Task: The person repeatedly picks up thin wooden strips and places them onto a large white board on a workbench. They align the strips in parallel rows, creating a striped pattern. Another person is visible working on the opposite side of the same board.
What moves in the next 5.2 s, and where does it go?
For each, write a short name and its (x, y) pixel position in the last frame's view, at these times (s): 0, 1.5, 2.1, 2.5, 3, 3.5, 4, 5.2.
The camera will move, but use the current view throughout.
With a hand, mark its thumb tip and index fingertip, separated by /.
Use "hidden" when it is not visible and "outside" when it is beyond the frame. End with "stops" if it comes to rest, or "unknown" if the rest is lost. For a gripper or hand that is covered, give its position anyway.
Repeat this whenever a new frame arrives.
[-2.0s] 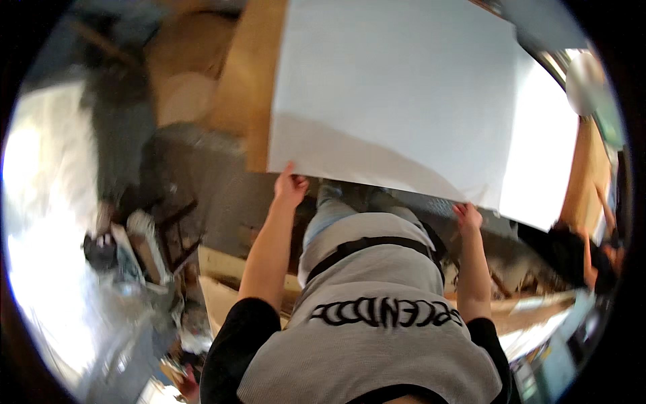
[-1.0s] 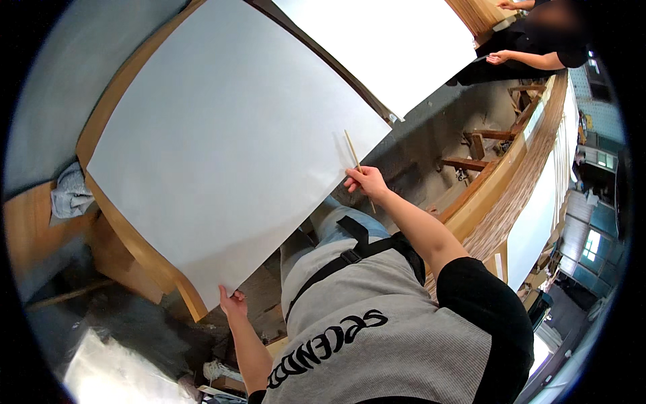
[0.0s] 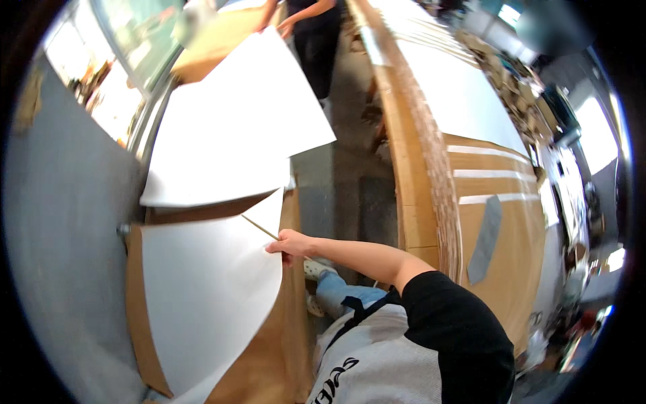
thin wooden stick: (271, 234) hidden (443, 165) (435, 157) stops
large white paper sheet: (207, 293) (531, 70) (467, 103) (465, 102) (463, 100) (454, 94) stops
bunch of brown paper sheets: (139, 323) outside (453, 48) (445, 48) (445, 46) (438, 45) (434, 46) (440, 46)
left hand: (176, 398)/(173, 388) outside (422, 71)/(422, 76) (413, 74)/(415, 79) (411, 71)/(414, 78) (405, 60)/(402, 63) (403, 60)/(401, 63) (396, 64)/(392, 68)
right hand: (269, 247)/(280, 256) (564, 110)/(570, 125) (453, 159)/(452, 171) (445, 154)/(444, 161) stops

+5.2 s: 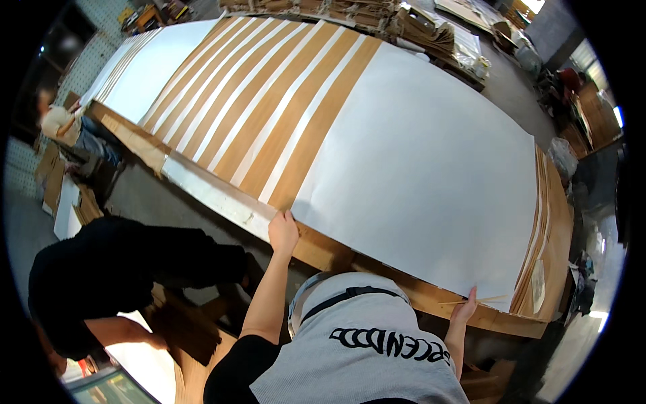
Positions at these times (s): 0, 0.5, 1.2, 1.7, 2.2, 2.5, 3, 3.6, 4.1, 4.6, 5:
thin wooden stick: (472, 300) (479, 297) (474, 300) (466, 303) (484, 321) (453, 338) (451, 373) (472, 400) outside outside outside
large white paper sheet: (416, 172) (442, 191) (458, 199) (468, 203) (468, 208) (510, 242) hidden hidden hidden hidden hidden
bunch of brown paper sheets: (323, 119) (350, 130) (363, 128) (368, 122) (371, 119) hidden hidden hidden hidden hidden hidden
left hand: (287, 212)/(289, 222) (341, 232)/(339, 227) (343, 241)/(345, 240) (339, 242)/(340, 239) (353, 241)/(358, 240) (455, 310)/(459, 311) (482, 345)/(481, 346) (525, 349)/(523, 349) (522, 358)/(520, 358) (521, 357)/(519, 356) (517, 374)/(515, 374)
right hand: (477, 288)/(474, 282) (474, 287)/(470, 286) (475, 291)/(466, 288) (468, 295)/(457, 298) (483, 323)/(478, 323) (454, 336)/(452, 332) (455, 371)/(451, 369) (472, 401)/(469, 400) outside outside outside

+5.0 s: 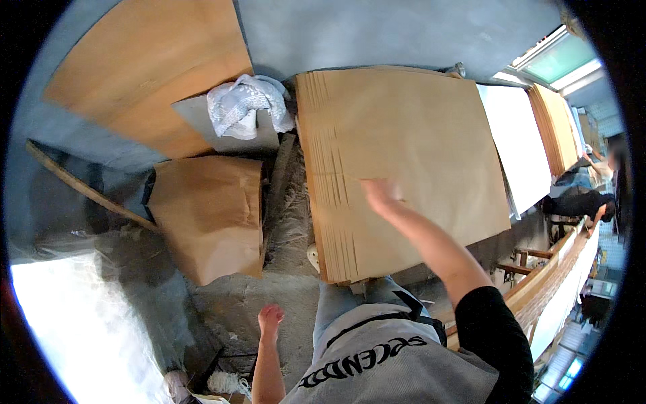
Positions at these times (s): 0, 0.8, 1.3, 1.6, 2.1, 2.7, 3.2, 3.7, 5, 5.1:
thin wooden stick: (368, 184) (359, 201) (338, 192) (385, 189) (379, 175) (362, 182) (420, 225) (401, 229) (468, 253) (470, 248)
bunch of brown paper sheets: (409, 162) (409, 162) (409, 162) (409, 162) (409, 162) (409, 162) (413, 174) (423, 176) (415, 184) (416, 181)
left hand: (274, 309)/(277, 305) (276, 295)/(279, 295) (280, 303)/(283, 303) (286, 313)/(289, 314) (287, 317)/(290, 317) (301, 306)/(303, 306) (351, 242)/(345, 238) (356, 244)/(352, 248) (369, 265)/(372, 266) (370, 263)/(373, 263)
right hand: (369, 188)/(364, 184) (355, 200)/(347, 193) (339, 194)/(335, 191) (373, 188)/(369, 186) (372, 180)/(369, 180) (372, 186)/(357, 179) (422, 227)/(414, 221) (410, 232)/(400, 227) (461, 249)/(460, 255) (461, 247)/(460, 252)

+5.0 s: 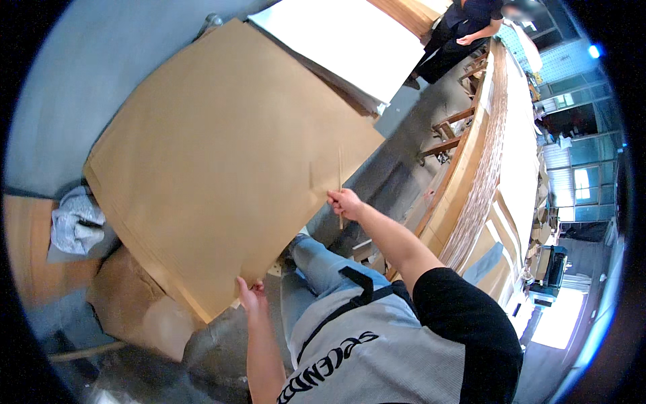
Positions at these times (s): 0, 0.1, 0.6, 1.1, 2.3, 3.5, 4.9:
thin wooden stick: (340, 190) (340, 183) (401, 118) (391, 110) (221, 276) (366, 150) (378, 139)
bunch of brown paper sheets: (232, 167) (232, 162) (234, 153) (236, 151) (237, 291) (197, 264) (190, 260)
large white paper sheet: (343, 42) (343, 42) (343, 42) (344, 44) (226, 159) (234, 144) (243, 166)
left hand: (238, 277)/(246, 273) (237, 275)/(245, 270) (229, 290)/(237, 289) (234, 296)/(241, 295) (256, 265)/(262, 260) (227, 269)/(230, 271) (250, 285)/(251, 282)
right hand: (328, 192)/(331, 198) (328, 189)/(331, 195) (389, 120)/(389, 122) (386, 111)/(387, 114) (227, 283)/(231, 278) (356, 134)/(356, 142) (370, 134)/(371, 141)

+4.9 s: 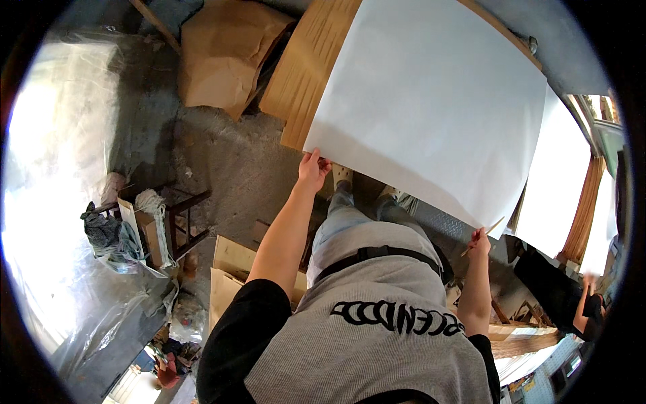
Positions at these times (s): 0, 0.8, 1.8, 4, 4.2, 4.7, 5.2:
thin wooden stick: (482, 236) (465, 232) (471, 230) hidden hidden (438, 355) (433, 348)
bunch of brown paper sheets: (318, 81) (317, 62) (369, 40) outside outside (470, 389) (472, 374)
large white paper sheet: (429, 111) (443, 112) (457, 124) hidden outside (445, 386) (442, 379)
left hand: (317, 150)/(320, 149) (304, 147)/(305, 150) (325, 141)/(329, 150) unknown
right hand: (485, 227)/(479, 230) (467, 223)/(462, 224) (470, 224)/(466, 226) outside outside (435, 362)/(430, 358) (430, 355)/(423, 350)

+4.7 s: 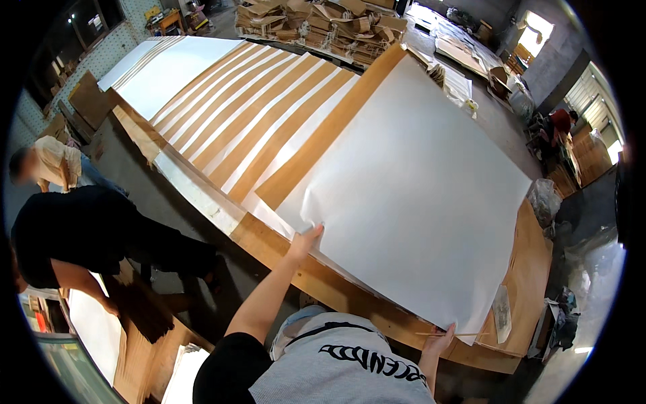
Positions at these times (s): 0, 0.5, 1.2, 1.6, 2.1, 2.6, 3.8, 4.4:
thin wooden stick: (451, 334) (449, 333) (453, 331) (454, 326) (451, 329) (444, 324) (446, 327) (435, 340)
bunch of brown paper sheets: (328, 126) (314, 150) (311, 153) (308, 153) (307, 153) (299, 155) (317, 151) (330, 146)
large white paper sheet: (414, 202) (404, 202) (395, 208) (390, 205) (386, 203) (385, 216) (414, 237) (434, 231)
left hand: (320, 225)/(320, 221) (315, 238)/(314, 231) (265, 216)/(265, 223) (263, 215)/(264, 223) (261, 214)/(262, 222) (257, 214)/(257, 221) (298, 248)/(299, 241) (294, 246)/(296, 239)
right hand: (457, 324)/(454, 320) (453, 323)/(452, 319) (457, 319)/(454, 315) (458, 316)/(454, 314) (455, 318)/(454, 314) (451, 319)/(449, 314) (444, 320)/(439, 317) (442, 332)/(436, 332)

